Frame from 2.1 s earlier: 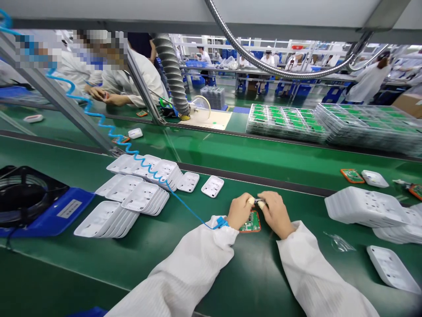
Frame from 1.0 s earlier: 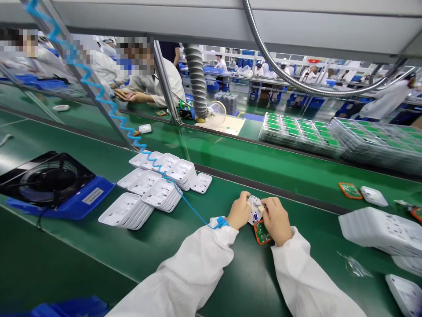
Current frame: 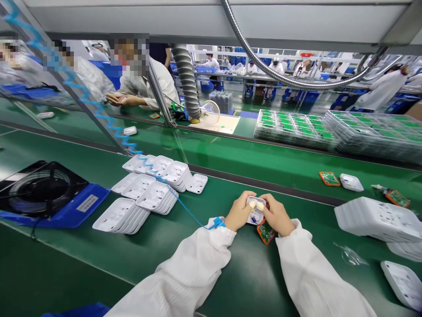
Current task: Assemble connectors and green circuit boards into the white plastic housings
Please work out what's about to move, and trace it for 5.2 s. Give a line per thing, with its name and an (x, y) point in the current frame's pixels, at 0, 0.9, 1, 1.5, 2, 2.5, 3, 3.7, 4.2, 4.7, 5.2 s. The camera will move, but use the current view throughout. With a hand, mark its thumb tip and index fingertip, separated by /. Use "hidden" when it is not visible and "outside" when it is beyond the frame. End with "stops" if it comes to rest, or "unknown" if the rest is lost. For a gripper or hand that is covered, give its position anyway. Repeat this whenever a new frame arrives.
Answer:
green circuit board with orange rim: (266, 232) hidden hidden hidden (274, 214) hidden hidden (267, 237) (244, 176) (217, 157) (217, 157)
white plastic housing: (255, 210) (252, 208) (252, 208) (253, 209) (253, 210) (253, 208) (255, 208) (253, 211) (244, 155) (222, 147) (222, 147)
green circuit board with orange rim: (397, 198) (397, 198) (397, 198) (397, 198) (397, 198) (397, 198) (397, 198) (397, 198) (397, 198) (294, 215) (261, 220)
left hand: (253, 203)/(256, 196) (248, 198)/(251, 198) (249, 199)/(252, 198) (249, 200)/(253, 198) (249, 201)/(252, 200) (248, 199)/(252, 196) (249, 200)/(253, 195) (252, 202)/(260, 198) (230, 185)/(230, 182) (238, 189)/(238, 185) (241, 194)/(244, 191)
right hand: (260, 203)/(259, 201) (254, 209)/(252, 209) (255, 209)/(252, 210) (257, 208)/(255, 209) (255, 210)/(252, 213) (259, 212)/(257, 210) (258, 212)/(259, 213) (259, 214)/(260, 209) (259, 165)/(261, 162) unknown

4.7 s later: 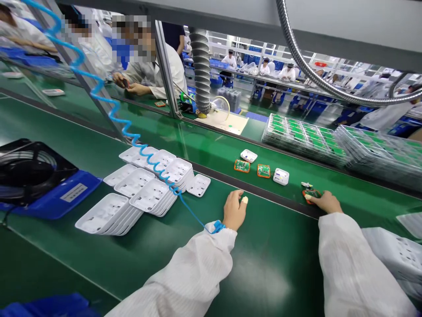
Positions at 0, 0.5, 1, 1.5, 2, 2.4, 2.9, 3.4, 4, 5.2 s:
green circuit board with orange rim: (312, 246) (270, 241) (265, 253) (265, 253) (265, 253) (265, 253) (265, 253) (265, 253) (264, 256) hidden
white plastic housing: (198, 185) (198, 185) (198, 185) (198, 185) (198, 185) (198, 185) (198, 185) (207, 187) (253, 220) (260, 229)
left hand: (244, 198)/(244, 193) (247, 204)/(249, 201) (250, 211)/(252, 213) (271, 229)/(263, 226) (269, 233)/(274, 229) (270, 236)/(274, 236) (266, 228)/(266, 226) (212, 192)/(214, 189) (241, 211)/(246, 208) (256, 217)/(260, 217)

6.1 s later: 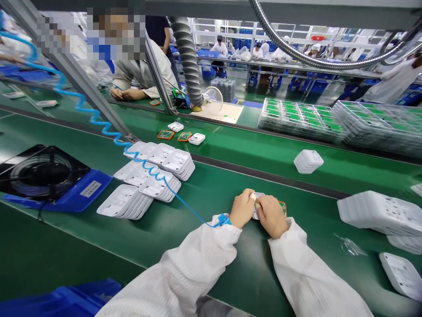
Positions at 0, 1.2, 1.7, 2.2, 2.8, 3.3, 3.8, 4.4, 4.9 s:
green circuit board with orange rim: (281, 210) (271, 204) (287, 194) (302, 185) (271, 155) stops
white plastic housing: (258, 206) (255, 206) (257, 209) (297, 164) (282, 148) stops
small stack of white housings: (310, 159) (310, 159) (310, 159) (310, 159) (258, 145) (225, 180) (211, 173) (198, 167) (198, 167)
small stack of white housings: hidden hidden hidden hidden hidden (245, 152) (245, 152) (231, 148) (204, 185)
left hand: (253, 195)/(257, 194) (250, 193)/(256, 190) (255, 196)/(263, 195) (248, 190)/(248, 184) (245, 191)/(246, 182) (226, 181)/(222, 175) (195, 186)/(193, 181) (205, 192)/(199, 181) (202, 189)/(198, 180)
right hand: (261, 205)/(258, 208) (256, 209)/(259, 211) (260, 211)/(257, 200) (297, 169)/(307, 163) (260, 152)/(269, 140) (232, 177)/(232, 170) unknown

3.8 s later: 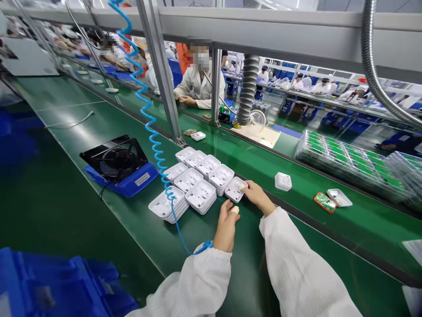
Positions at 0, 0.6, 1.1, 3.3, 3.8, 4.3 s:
small stack of white housings: (254, 198) (239, 187) stops
small stack of white housings: (283, 181) (273, 176) (250, 212) hidden hidden hidden
small stack of white housings: hidden hidden hidden (231, 219) (226, 206) (224, 209)
small stack of white housings: hidden hidden hidden (358, 221) (358, 221) (324, 200)
left hand: (235, 207)/(231, 200) (245, 218)/(240, 202) (245, 215)/(240, 202) (239, 224)/(237, 216) (225, 216)/(227, 216) (245, 245)/(245, 231)

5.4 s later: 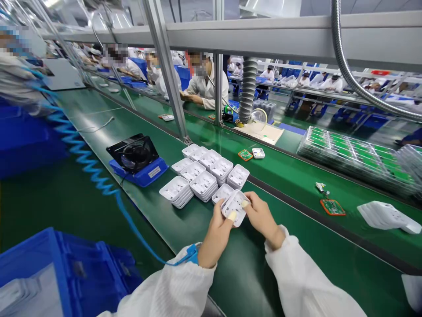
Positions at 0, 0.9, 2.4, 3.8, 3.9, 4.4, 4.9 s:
small stack of white housings: (235, 208) (223, 193) stops
green circuit board with orange rim: (332, 207) (313, 196) hidden (287, 229) stops
small stack of white housings: (389, 217) (389, 217) (273, 219) (251, 191) stops
small stack of white housings: hidden hidden (326, 188) (293, 177) (292, 176) (255, 219) (254, 188)
left hand: (231, 211)/(227, 198) (238, 217)/(233, 196) (260, 223)/(261, 207) (251, 228)/(254, 214) (251, 228)/(253, 211) (255, 218)/(251, 211) (258, 225)/(256, 211)
right hand: (244, 202)/(241, 199) (305, 192)/(317, 191) (273, 220)/(269, 210) (290, 179)/(300, 173) (289, 181)/(297, 174) (261, 223)/(262, 204) (265, 177)/(265, 173)

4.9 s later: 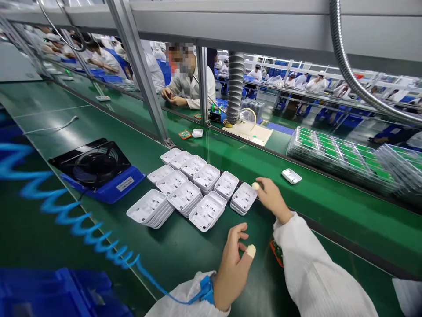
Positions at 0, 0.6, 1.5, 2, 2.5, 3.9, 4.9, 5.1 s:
white plastic housing: (291, 176) (275, 185) (237, 243) (237, 243) (237, 243) (237, 243) (237, 243) (232, 242)
left hand: (249, 245)/(247, 227) (254, 257)/(257, 234) (273, 284)/(277, 267) (278, 246)/(278, 245) (290, 260)/(292, 256) (296, 273)/(299, 277) (294, 263)/(295, 265) (266, 239)/(269, 231)
right hand: (256, 184)/(255, 179) (284, 199)/(281, 197) (296, 235)/(290, 227) (329, 291)/(325, 286) (316, 273)/(307, 264) (314, 279)/(306, 280) (309, 265)/(302, 263) (314, 257)/(313, 257)

